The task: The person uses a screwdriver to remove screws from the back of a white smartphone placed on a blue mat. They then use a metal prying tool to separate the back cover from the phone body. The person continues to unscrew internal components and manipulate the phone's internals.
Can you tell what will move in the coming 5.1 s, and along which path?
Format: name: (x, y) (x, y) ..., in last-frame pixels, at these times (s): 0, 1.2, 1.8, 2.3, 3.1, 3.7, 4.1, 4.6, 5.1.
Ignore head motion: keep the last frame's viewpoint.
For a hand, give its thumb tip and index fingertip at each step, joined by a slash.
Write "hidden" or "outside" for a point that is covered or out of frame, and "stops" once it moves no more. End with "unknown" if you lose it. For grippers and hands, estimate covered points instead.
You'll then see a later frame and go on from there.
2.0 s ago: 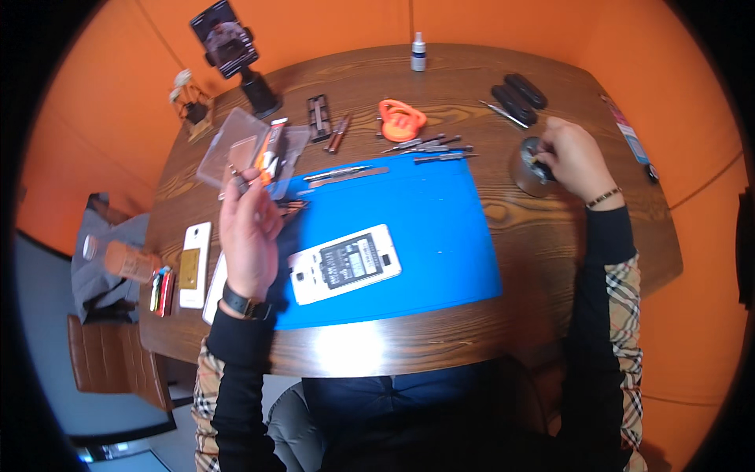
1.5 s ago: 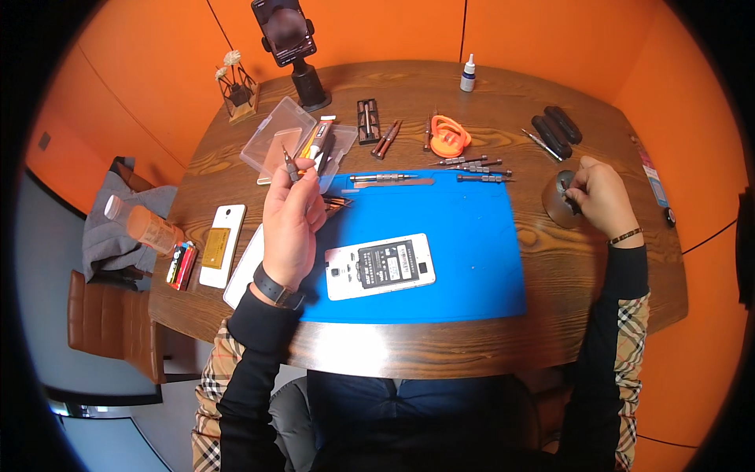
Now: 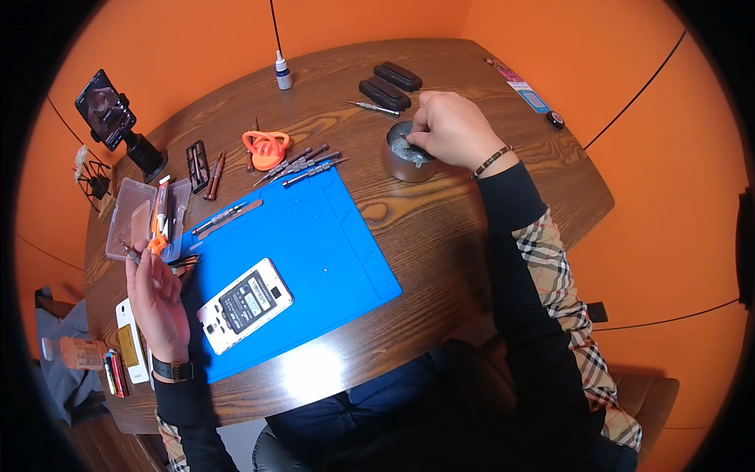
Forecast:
cigarette butt: hidden (418, 143) (415, 144) (414, 146) (338, 177) (338, 177) hidden hidden hidden
dark brown precision screwdriver: (133, 255) (142, 252) (143, 252) (136, 254) (147, 240) (201, 282) (222, 256) (268, 187) (256, 220)
left hand: (140, 253)/(144, 236) (151, 247)/(156, 234) (154, 248)/(155, 235) (144, 250)/(148, 234) (144, 249)/(164, 225) (174, 271)/(195, 258) (193, 269)/(224, 263) (253, 345)/(229, 282) (247, 341)/(225, 291)
right hand: (413, 144)/(421, 140) (430, 146)/(438, 140) (425, 146)/(435, 139) (424, 142)/(428, 137) (364, 355)/(320, 370) (245, 320)/(218, 322) (247, 279)/(232, 276) (264, 197)/(251, 165) (256, 227)/(232, 168)

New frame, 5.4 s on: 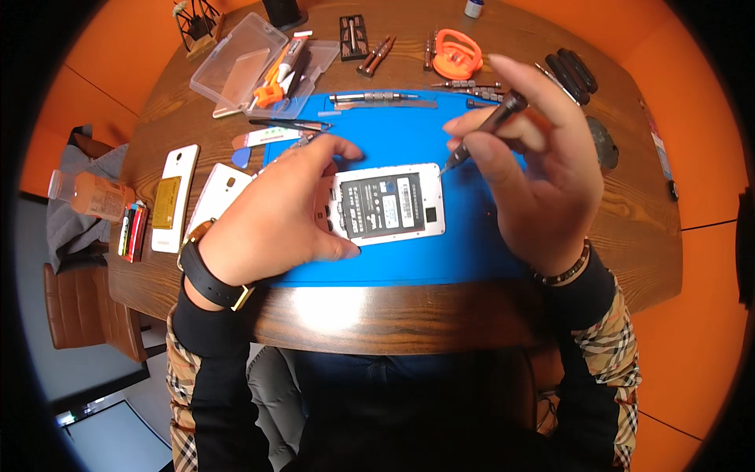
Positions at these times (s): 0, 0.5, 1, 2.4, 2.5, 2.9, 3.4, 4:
dark brown precision screwdriver: (485, 130) (475, 128) (429, 125) (413, 128) (417, 124) (417, 127) (414, 126) (401, 127)
white smartphone with exposed battery: (376, 205) (389, 206) (392, 206) (391, 205) (391, 206) (390, 206) (389, 206) (395, 203)
left hand: (354, 253)/(360, 167) (382, 229)/(386, 173) (382, 248)/(396, 170) (379, 244)/(388, 174) (380, 241)/(388, 172) (379, 241)/(390, 171) (374, 238)/(388, 170) (365, 249)/(382, 174)
right hand: (474, 138)/(491, 57) (450, 139)/(468, 64) (417, 135)/(416, 72) (405, 143)/(392, 86) (408, 141)/(397, 84) (411, 137)/(403, 85) (411, 135)/(400, 88) (395, 145)/(386, 95)

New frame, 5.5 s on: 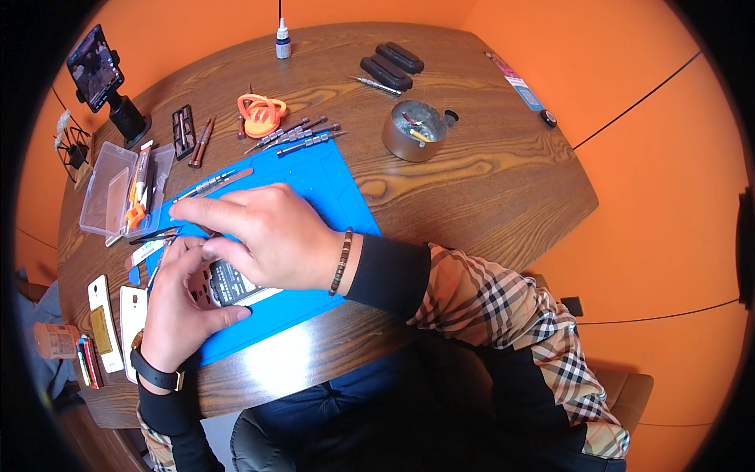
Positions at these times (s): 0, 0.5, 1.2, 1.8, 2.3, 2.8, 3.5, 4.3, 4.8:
cigarette butt: (420, 137) (420, 137) (420, 137) (418, 124) (416, 113) (415, 113) hidden hidden hidden
left hand: (247, 319)/(223, 259) (197, 232)/(176, 176) (219, 227)/(208, 184) (207, 227)/(207, 188) (205, 228)/(206, 189) (200, 228)/(201, 191) (209, 229)/(211, 191) (217, 224)/(218, 182) (222, 216)/(205, 162)
right hand: (214, 245)/(182, 212) (214, 235)/(181, 212) (435, 112)/(436, 111) (428, 127)/(429, 120) (427, 117)/(431, 113) (422, 116)/(425, 113) (416, 114)/(417, 116) (428, 121)/(427, 124) (382, 67)/(384, 50)

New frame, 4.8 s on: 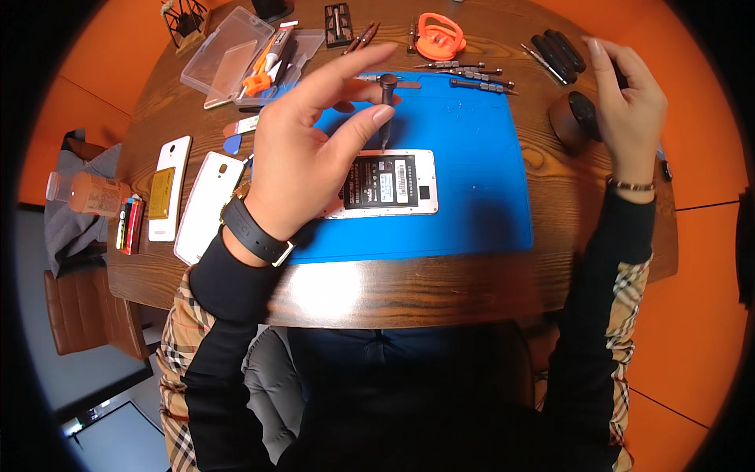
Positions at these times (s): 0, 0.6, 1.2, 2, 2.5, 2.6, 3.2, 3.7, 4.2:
dark brown precision screwdriver: (387, 109) (390, 107) (403, 102) (398, 104) (400, 105) (400, 106) (399, 105) (410, 92) (515, 62)
left hand: (385, 113)/(390, 51) (403, 125)/(378, 27) (374, 128)/(381, 106) (381, 134)/(384, 120) (379, 136)/(382, 121) (382, 135)/(385, 120) (378, 138)/(381, 125) (381, 156)/(380, 138) (369, 149)/(367, 144)
right hand: (579, 54)/(581, 40) (373, 110)/(377, 67) (393, 123)/(388, 61) (396, 123)/(388, 57) (393, 119)/(380, 55) (387, 117)/(380, 51) (405, 120)/(377, 54) (414, 102)/(397, 31) (540, 31)/outside

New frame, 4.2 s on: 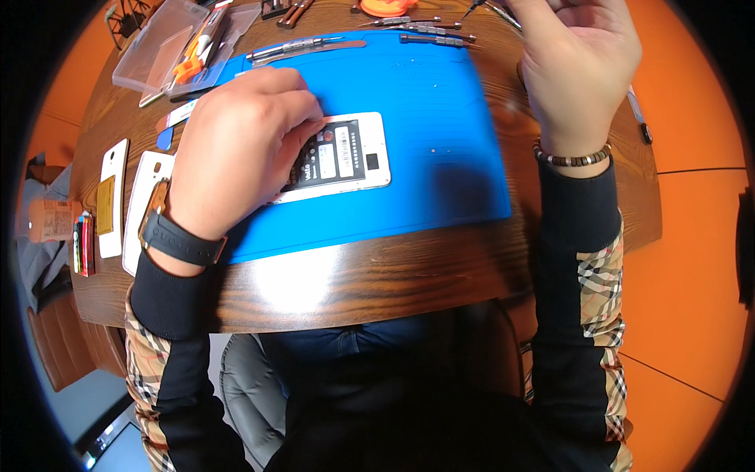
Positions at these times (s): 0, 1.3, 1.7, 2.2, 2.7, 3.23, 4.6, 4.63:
dark brown precision screwdriver: (474, 7) hidden hidden (315, 60) (322, 56) outside (424, 19) (424, 19)
left hand: (308, 123)/(304, 118) (309, 105)/(304, 103) (296, 112)/(297, 98) (294, 118)/(293, 114) (301, 113)/(300, 118) (295, 121)/(294, 116) (293, 101)/(293, 94) (293, 101)/(293, 94)

